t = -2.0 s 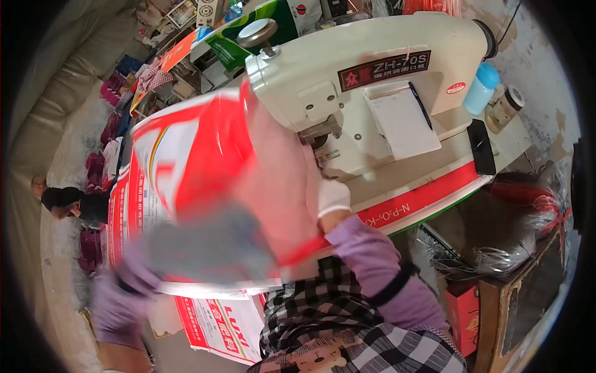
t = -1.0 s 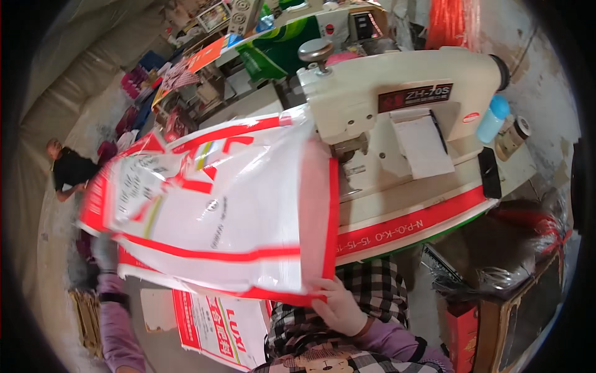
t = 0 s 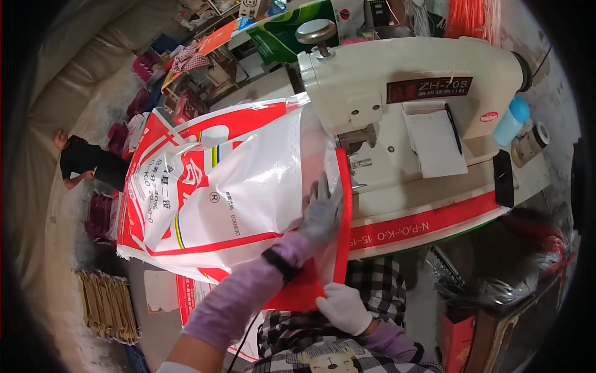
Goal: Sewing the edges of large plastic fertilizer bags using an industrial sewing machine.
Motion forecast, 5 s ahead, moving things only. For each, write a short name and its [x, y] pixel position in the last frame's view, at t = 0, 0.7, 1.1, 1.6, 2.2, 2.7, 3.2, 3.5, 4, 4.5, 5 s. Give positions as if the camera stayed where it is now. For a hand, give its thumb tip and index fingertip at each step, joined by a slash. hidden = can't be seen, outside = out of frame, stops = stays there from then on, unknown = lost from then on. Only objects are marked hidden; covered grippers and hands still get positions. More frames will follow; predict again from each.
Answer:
red and white LUXI fertilizer bag: [237, 198] [225, 151] [200, 211] [189, 335] [213, 308] [135, 308] stops
left hand: [335, 214]/[340, 190] [181, 225]/[185, 210] [163, 288]/[180, 283] outside [239, 355]/[231, 357] [325, 251]/[329, 245] [344, 274]/[350, 266] [342, 262]/[347, 254] [232, 207]/[238, 200] [229, 167]/[230, 157] [259, 288]/[263, 276]
right hand: [320, 307]/[326, 306] [291, 237]/[302, 234] [273, 239]/[276, 224] [257, 288]/[248, 279] [292, 291]/[287, 285] [219, 260]/[237, 258] [236, 286]/[237, 281] [229, 288]/[226, 278] [187, 257]/[178, 244] [163, 317]/[132, 303] [122, 301]/[122, 298]

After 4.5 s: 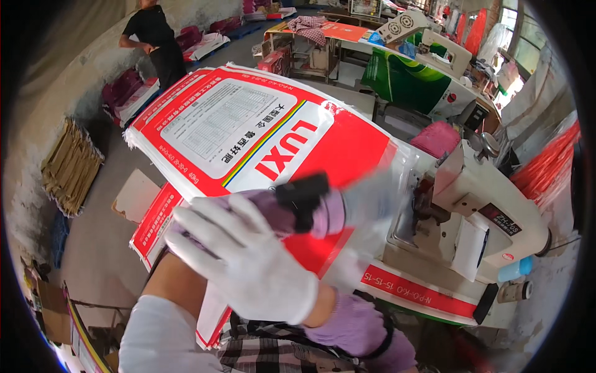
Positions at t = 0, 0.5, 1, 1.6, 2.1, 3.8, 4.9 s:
red and white LUXI fertilizer bag: [270, 149] [270, 149] [270, 149] [272, 153] [268, 151] [245, 182] [195, 175]
left hand: [327, 153]/[334, 146] [286, 274]/[298, 266] [341, 251]/[341, 238] [337, 240]/[337, 239] [335, 245]/[340, 248] [177, 282]/[194, 270] [177, 111]/[177, 109]
right hand: [212, 268]/[182, 231] [202, 234]/[203, 227] [351, 285]/[346, 273] [381, 255]/[380, 248] [343, 238]/[336, 248] [336, 208]/[337, 209] [251, 281]/[247, 262]

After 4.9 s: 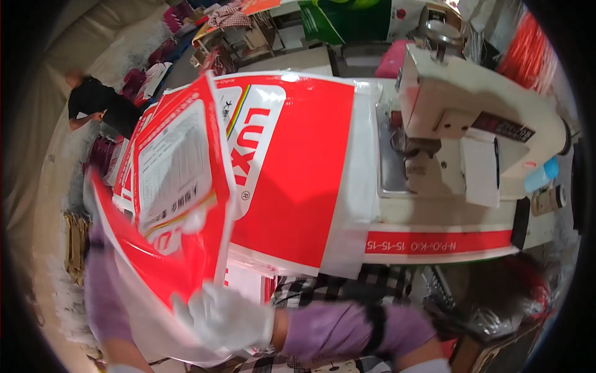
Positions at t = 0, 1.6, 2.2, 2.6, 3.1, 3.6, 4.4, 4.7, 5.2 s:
red and white LUXI fertilizer bag: [177, 210] [279, 180] [333, 169] [311, 152] [344, 157] [310, 148] [274, 159] [250, 117] [161, 250]
left hand: [119, 175]/[119, 172] [327, 288]/[320, 296] [328, 308]/[329, 298] [359, 305]/[354, 295] [339, 291]/[338, 286] [229, 72]/[251, 24] [166, 236]/[169, 224] [166, 169]/[171, 154] [171, 341]/[173, 342]
right hand: [246, 297]/[236, 279] [353, 236]/[339, 226] [361, 251]/[376, 227] [369, 190]/[376, 182] [373, 254]/[397, 219] [374, 208]/[385, 187] [357, 273]/[357, 266] [329, 193]/[331, 198] [241, 251]/[226, 233]

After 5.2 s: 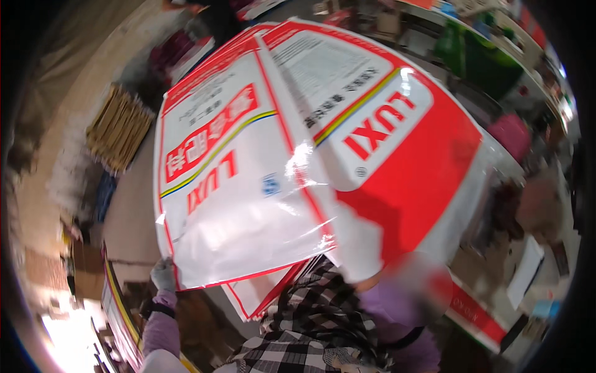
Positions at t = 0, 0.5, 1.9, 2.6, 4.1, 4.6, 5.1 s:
red and white LUXI fertilizer bag: [237, 173] [230, 223] [215, 228] stops
red and white LUXI fertilizer bag: [372, 131] [372, 131] [359, 117] [344, 108] [336, 139] [336, 143] [316, 142]
left hand: [169, 258]/[170, 260] [224, 310]/[225, 315] [428, 245]/[428, 239] [424, 242]/[432, 236] [249, 283]/[256, 278] [247, 262]/[236, 251] [197, 224]/[202, 213]
right hand: [336, 228]/[332, 200] [350, 252]/[350, 246] [431, 253]/[423, 253] [430, 257]/[441, 241] [461, 210]/[457, 210] [467, 228]/[471, 221] [448, 226]/[447, 211]

